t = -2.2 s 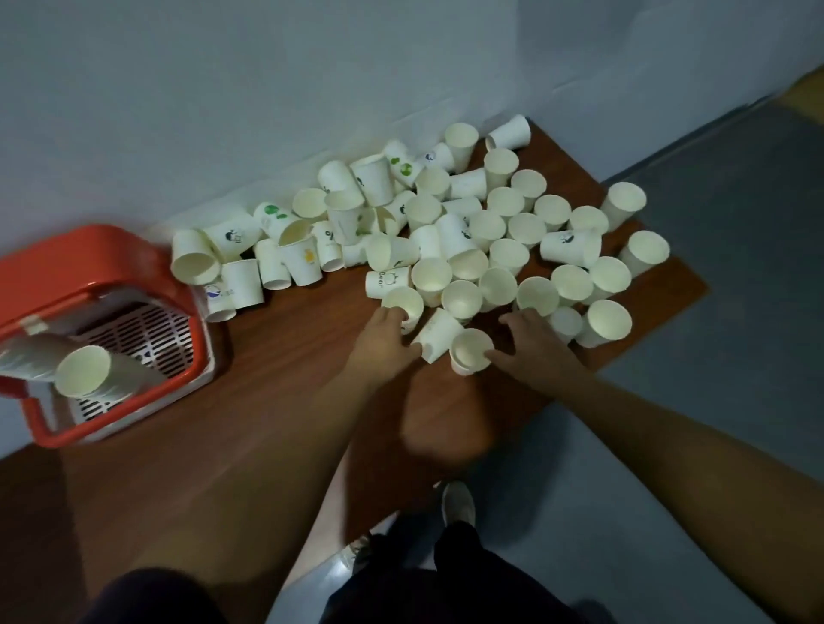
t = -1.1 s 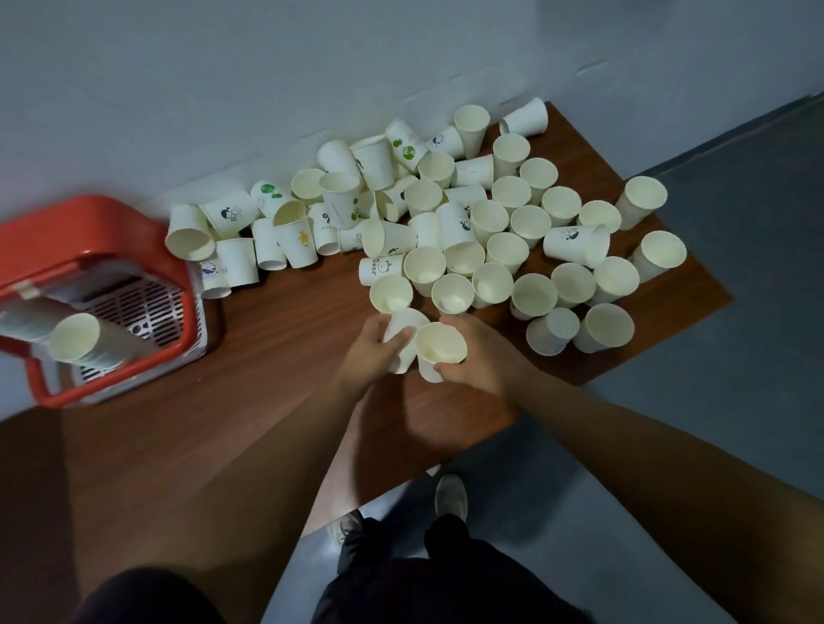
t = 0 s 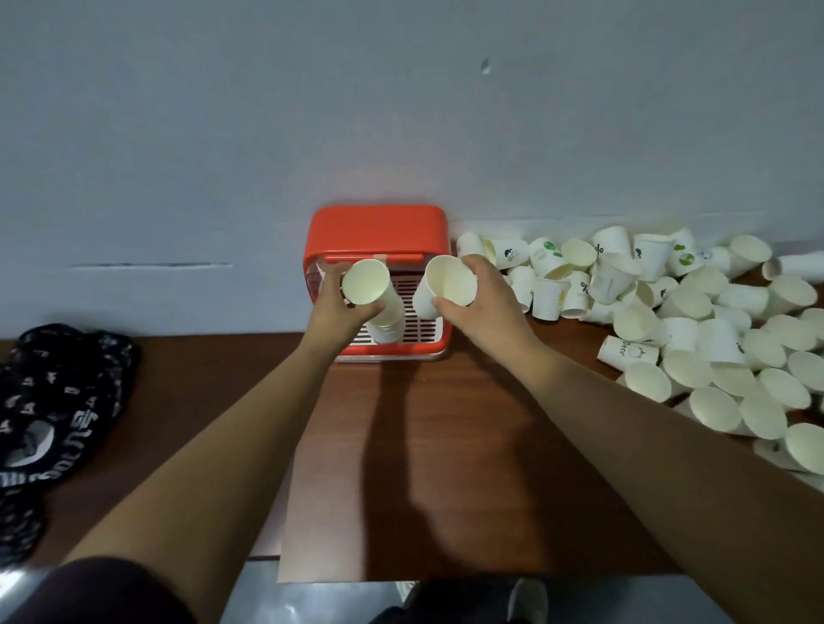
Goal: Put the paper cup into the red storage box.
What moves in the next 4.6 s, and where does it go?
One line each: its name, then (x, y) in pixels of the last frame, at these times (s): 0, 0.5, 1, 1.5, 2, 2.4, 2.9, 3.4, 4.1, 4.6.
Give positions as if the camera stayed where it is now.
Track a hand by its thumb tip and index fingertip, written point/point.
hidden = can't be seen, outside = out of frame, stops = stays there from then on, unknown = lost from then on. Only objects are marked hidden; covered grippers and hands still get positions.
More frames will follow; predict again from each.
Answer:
white paper cup: (369, 286) (384, 308) hidden hidden hidden hidden hidden hidden hidden hidden
white paper cup: (444, 286) (420, 280) (383, 283) (381, 307) stops
white paper cup: (644, 383) (644, 383) (644, 383) (644, 383) (644, 383) (644, 383) (649, 383) (631, 392) (475, 335) (355, 296)
paper cup with green print: (709, 409) (709, 409) (709, 409) (709, 409) (709, 409) (709, 409) (709, 409) (687, 410) (573, 350) (454, 295)
paper cup with deer print: (627, 354) (627, 354) (627, 354) (627, 354) (627, 354) (627, 354) (627, 354) (627, 354) (604, 401) (503, 424)
left hand: (385, 307)/(360, 274) (395, 330)/(380, 292) (375, 327)/(371, 294) (373, 319)/(371, 296) (371, 327)/(364, 321) (556, 363)/(545, 358) (675, 408)/(652, 358) (654, 414)/(636, 367) (493, 352)/(468, 309) (380, 309)/(348, 279)
right hand: (434, 300)/(459, 262) (412, 292)/(435, 263) (375, 299)/(396, 265) (383, 328)/(393, 287) (437, 342)/(451, 312) (664, 382)/(684, 353) (724, 425)/(747, 385) (720, 429)/(719, 417) (599, 346)/(602, 343) (459, 290)/(469, 289)

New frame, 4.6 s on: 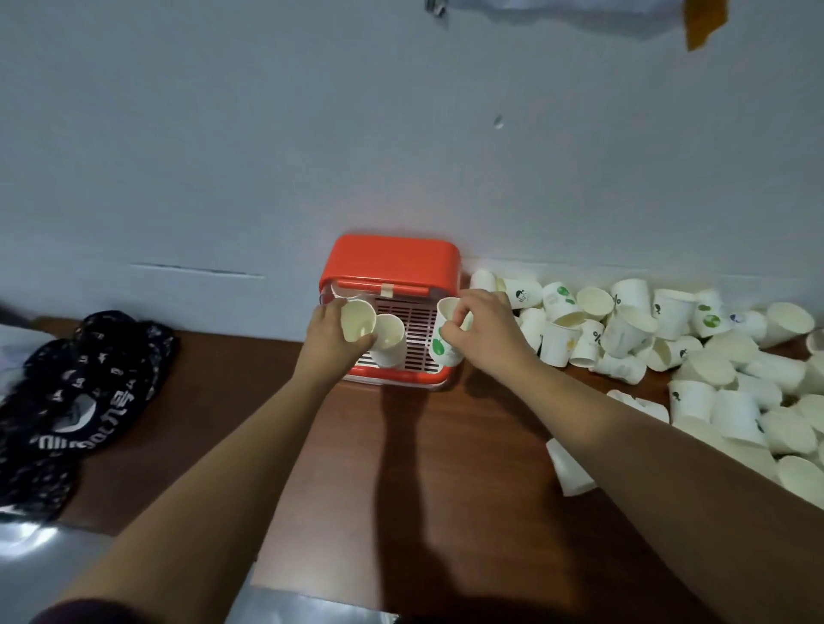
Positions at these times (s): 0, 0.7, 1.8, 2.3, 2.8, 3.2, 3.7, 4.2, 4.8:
white paper cup: (358, 322) (381, 325) hidden hidden hidden hidden hidden hidden hidden
paper cup with green print: (448, 332) (426, 308) (379, 325) (386, 327) hidden hidden hidden hidden hidden
paper cup with deer print: (570, 467) (570, 467) (570, 467) (570, 467) (570, 467) (570, 467) (492, 453) (552, 406) (567, 377)
stack of paper cups: (389, 347) (389, 347) (389, 347) (389, 344) (398, 314) stops
left hand: (376, 337)/(352, 305) (384, 331)/(377, 306) (375, 347)/(377, 311) (382, 353)/(379, 324) (390, 324)/(388, 314) (397, 339)/(393, 329) (470, 436)/(464, 442) (558, 432)/(548, 380) (562, 392)/(540, 353)
right hand: (447, 329)/(457, 330) (431, 308)/(435, 314) (378, 339)/(389, 308) (386, 355)/(402, 328) (398, 323)/(408, 309) (423, 346)/(428, 333) (490, 439)/(509, 446) (569, 399)/(558, 404) (630, 430)/(625, 401)

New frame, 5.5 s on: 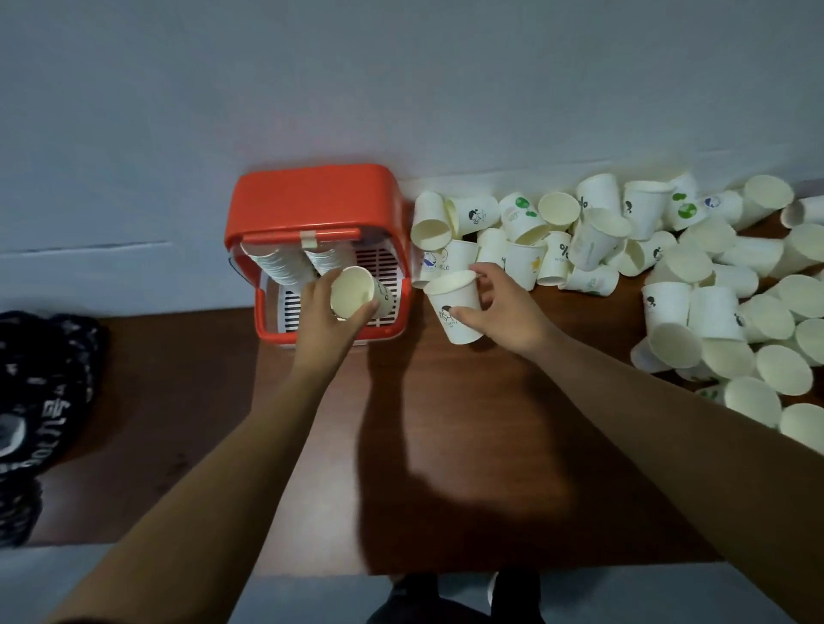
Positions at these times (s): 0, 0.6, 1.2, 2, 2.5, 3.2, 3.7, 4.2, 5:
paper cup with deer print: (359, 295) (378, 308) (365, 312) hidden hidden hidden hidden hidden hidden
paper cup with black cartoon: (455, 306) (438, 303) (378, 283) (374, 305) stops
white paper cup: (667, 349) (667, 349) (667, 349) (667, 349) (667, 349) (667, 349) (667, 349) (666, 349) (440, 310)
paper cup with green print: (743, 400) (743, 400) (743, 400) (743, 400) (743, 400) (743, 400) (732, 399) (707, 401) (557, 318)
left hand: (377, 304)/(346, 274) (388, 327)/(366, 288) (362, 293)/(361, 269) (369, 325)/(359, 289) (374, 330)/(364, 312) (734, 392)/(704, 351) (687, 379)/(655, 327) (683, 379)/(663, 327) (452, 342)/(422, 294)
right hand: (451, 312)/(469, 267) (431, 308)/(453, 270) (373, 309)/(387, 267) (384, 318)/(388, 293) (491, 337)/(518, 308) outside (748, 425)/(778, 382) (733, 433)/(744, 392) (560, 339)/(583, 286)

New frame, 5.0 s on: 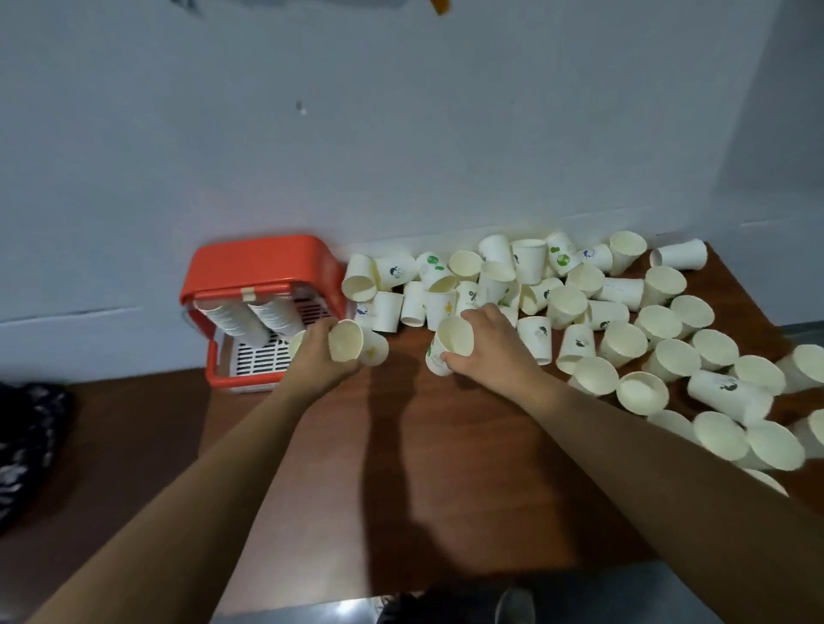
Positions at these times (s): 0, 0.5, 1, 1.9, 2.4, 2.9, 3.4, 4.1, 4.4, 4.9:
white paper cup: (357, 344) (295, 338) (306, 346) hidden hidden hidden hidden hidden hidden hidden
paper cup with green print: (449, 345) (368, 340) (328, 326) (314, 346) (310, 346) (310, 346) (310, 346) (310, 346) (310, 346) hidden
paper cup with green print: (435, 272) (435, 272) (435, 272) (435, 272) (435, 272) (441, 266) (442, 280) (384, 315) (364, 336) (293, 334)
paper cup with yellow print: (440, 306) (440, 306) (440, 306) (440, 306) (440, 306) (440, 306) (440, 306) (443, 326) (438, 325) (386, 322)
paper cup with green globe print: (494, 283) (494, 283) (494, 283) (494, 283) (502, 280) hidden hidden (513, 321) stops
left hand: (363, 368)/(340, 331) (302, 354)/(279, 317) (308, 374)/(302, 329) (298, 362)/(292, 337) (407, 311)/(398, 296) (461, 279)/(439, 257) (456, 278)/(445, 266) (389, 332)/(370, 311) (366, 341)/(349, 324) (295, 336)/(276, 314)
right hand: (442, 358)/(462, 317) (353, 351)/(378, 317) (317, 333)/(338, 302) (317, 362)/(329, 331) (492, 294)/(510, 273) (515, 301)/(523, 285) (528, 334)/(526, 308) (437, 335)/(456, 297) (430, 329)/(438, 308) (377, 323)/(386, 294)

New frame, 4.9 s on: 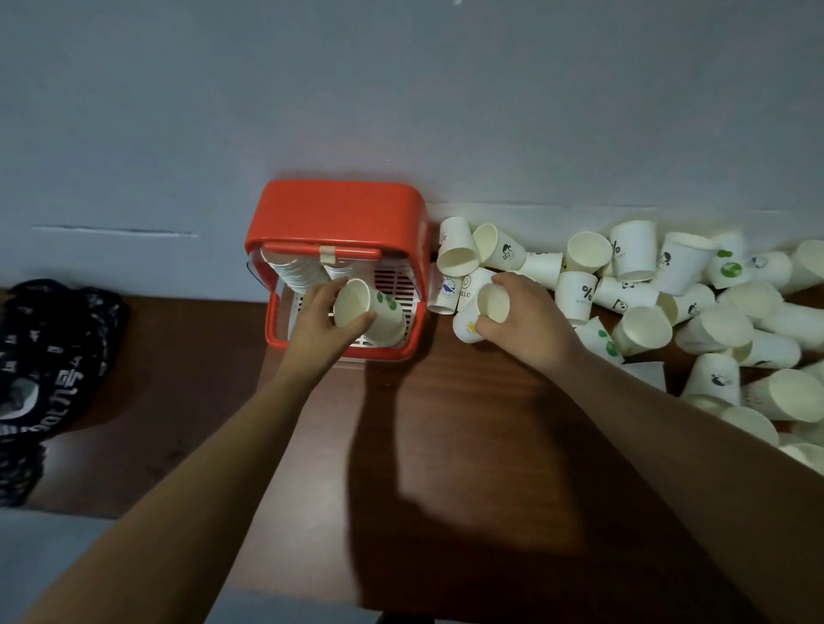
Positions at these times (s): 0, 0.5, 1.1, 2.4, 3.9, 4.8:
paper cup with green print: (368, 310) (382, 321) hidden hidden hidden hidden
paper cup with yellow print: (482, 313) (412, 302) (388, 314) (389, 322) (389, 322) hidden
paper cup with HELLO print: (481, 290) (481, 290) (481, 290) (484, 285) (371, 292) hidden
paper cup with green print: (597, 342) (597, 342) (597, 342) (587, 339) (470, 334) (395, 313)
left hand: (374, 317)/(351, 284) (393, 352)/(372, 300) (362, 309)/(377, 306) (523, 302)/(505, 285) (382, 310)/(364, 271) (377, 309)/(381, 289)
right hand: (479, 320)/(492, 280) (413, 310)/(431, 270) (376, 328)/(392, 291) (573, 356)/(604, 330) (460, 337)/(486, 298) (394, 327)/(410, 288)

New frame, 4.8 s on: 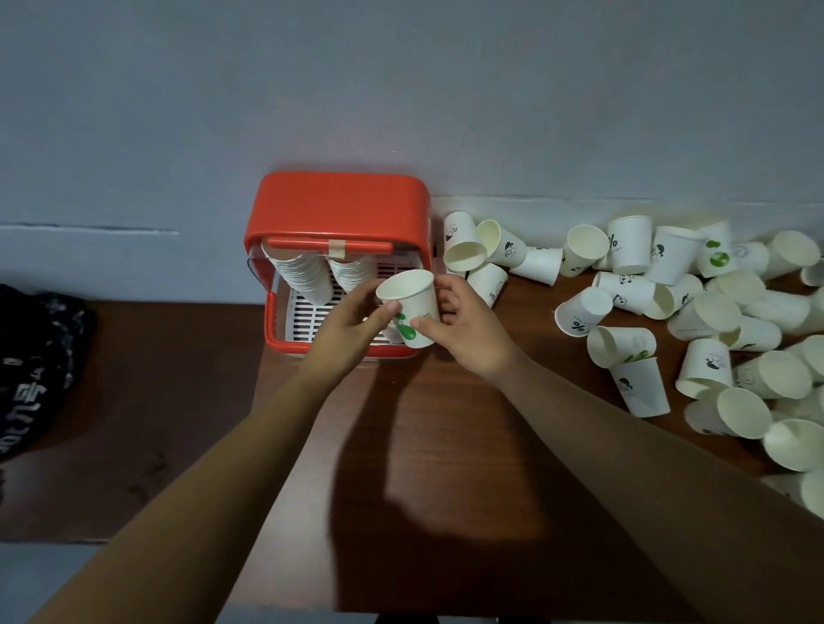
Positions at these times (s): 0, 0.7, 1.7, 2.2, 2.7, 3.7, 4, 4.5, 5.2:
paper cup with green print: (411, 308) (401, 295) (392, 317) (395, 317) (395, 317) (395, 317) (395, 317) (395, 317) hidden
paper cup with percent sign: (583, 311) (583, 311) (583, 311) (583, 311) (595, 312) (527, 304) (446, 317) (377, 290) (388, 310)
paper cup with girl drawing: (640, 387) (640, 387) (640, 387) (640, 387) (607, 378) (558, 327) (492, 316) (459, 310) (431, 307)
left hand: (395, 304)/(396, 283) (395, 319)/(390, 280) (393, 345)/(379, 298) (491, 357)/(491, 353) (611, 326)/(591, 294) (532, 322)/(519, 272) (451, 318)/(431, 283) (387, 315)/(369, 266) (397, 323)/(376, 280)
right hand: (412, 322)/(426, 282) (408, 319)/(416, 284) (404, 340)/(410, 309) (592, 369)/(605, 345) (651, 387)/(669, 368) (597, 323)/(589, 316) (499, 315)/(504, 302) (452, 309)/(464, 296) (419, 307)/(437, 274)

